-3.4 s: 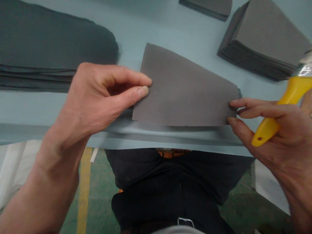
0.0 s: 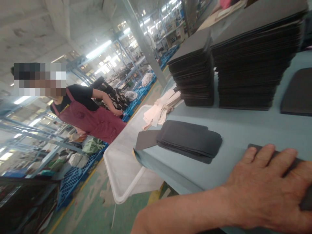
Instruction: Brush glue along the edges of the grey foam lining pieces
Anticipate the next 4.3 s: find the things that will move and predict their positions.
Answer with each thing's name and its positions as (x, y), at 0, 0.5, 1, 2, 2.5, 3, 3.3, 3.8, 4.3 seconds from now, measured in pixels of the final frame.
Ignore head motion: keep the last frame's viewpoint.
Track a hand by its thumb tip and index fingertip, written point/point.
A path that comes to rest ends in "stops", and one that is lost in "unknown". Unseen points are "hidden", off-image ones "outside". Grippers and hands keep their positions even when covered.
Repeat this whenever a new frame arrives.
grey foam lining piece: hidden (306, 184) outside stops

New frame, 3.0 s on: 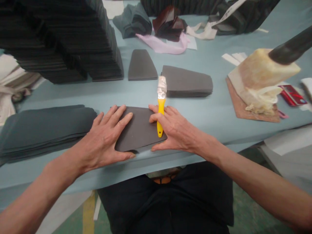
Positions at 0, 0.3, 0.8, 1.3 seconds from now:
left hand: (131, 150)/(131, 115) (126, 147)/(127, 109) (122, 144)/(118, 103) (143, 112)/(139, 112)
right hand: (151, 150)/(150, 124) (155, 143)/(153, 119) stops

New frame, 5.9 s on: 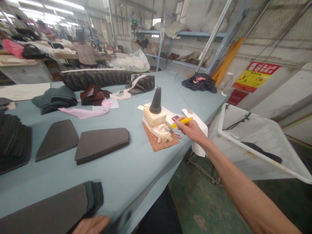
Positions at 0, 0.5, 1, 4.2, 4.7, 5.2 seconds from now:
yellow-handled glue brush: (179, 124) (181, 125) (190, 127) (103, 159) outside hidden
right hand: (175, 120)/(176, 125) (176, 124)/(178, 127) (185, 125)/(186, 127) (103, 171)/(91, 170) outside unknown

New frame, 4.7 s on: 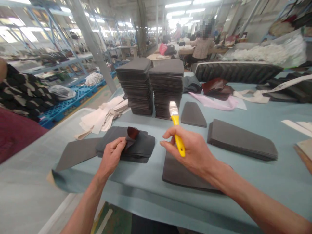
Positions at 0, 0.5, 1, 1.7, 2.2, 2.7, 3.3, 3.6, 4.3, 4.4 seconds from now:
yellow-handled glue brush: (177, 127) (133, 121) (145, 113) (263, 154) (267, 167) (257, 166) (259, 169) (260, 167) outside outside
dark leather panel: (126, 140) (124, 141) (136, 131) (192, 151) (201, 163) (196, 164) (183, 162) (180, 164) (170, 165) (170, 165)
left hand: (127, 138)/(128, 144) (110, 141)/(118, 144) (117, 136)/(118, 134) (171, 157)/(166, 138) (178, 163)/(167, 165) (175, 163)/(164, 166) (170, 161)/(157, 163) (169, 160)/(155, 164) unknown
right hand: (163, 143)/(165, 139) (127, 134)/(125, 131) (136, 127)/(139, 124) (240, 163)/(250, 163) (242, 175)/(254, 176) (235, 176)/(246, 177) (237, 177)/(245, 177) (238, 177)/(246, 179) (290, 168)/(295, 170) (298, 164)/(298, 165)

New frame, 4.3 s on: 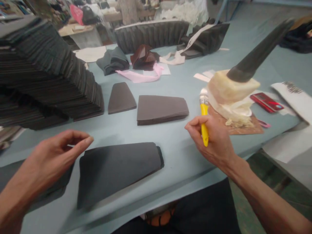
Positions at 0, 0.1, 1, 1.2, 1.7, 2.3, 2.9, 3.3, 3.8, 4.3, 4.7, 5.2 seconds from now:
yellow-handled glue brush: (204, 116) (204, 114) (198, 82) (180, 81) (151, 76) (148, 78) (154, 78) (170, 76) (189, 77) (203, 75) (163, 97) (149, 103)
right hand: (186, 128)/(189, 128) (189, 123)/(190, 123) (199, 70)/(189, 84) (182, 65)/(176, 82) (146, 63)/(151, 81) (143, 70)/(146, 82) (149, 71)/(153, 83) (164, 70)/(166, 82) (183, 71)/(186, 84) (195, 71)/(196, 83) (157, 94)/(158, 103) (139, 101)/(147, 110)

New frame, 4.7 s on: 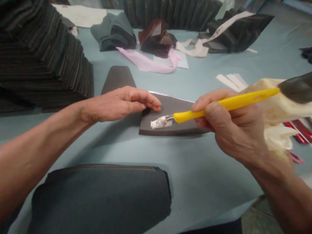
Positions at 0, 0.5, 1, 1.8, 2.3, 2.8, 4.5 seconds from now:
yellow-handled glue brush: (210, 109) (181, 115) (222, 113) outside (292, 127) (275, 139) hidden
left hand: (148, 109)/(160, 109) (147, 111)/(159, 113) (148, 103)/(157, 109) unknown
right hand: (202, 102)/(189, 114) (166, 112)/(167, 123) (214, 111)/(199, 121) outside/(279, 113) (282, 119)/(257, 120) (270, 134)/(252, 133) unknown

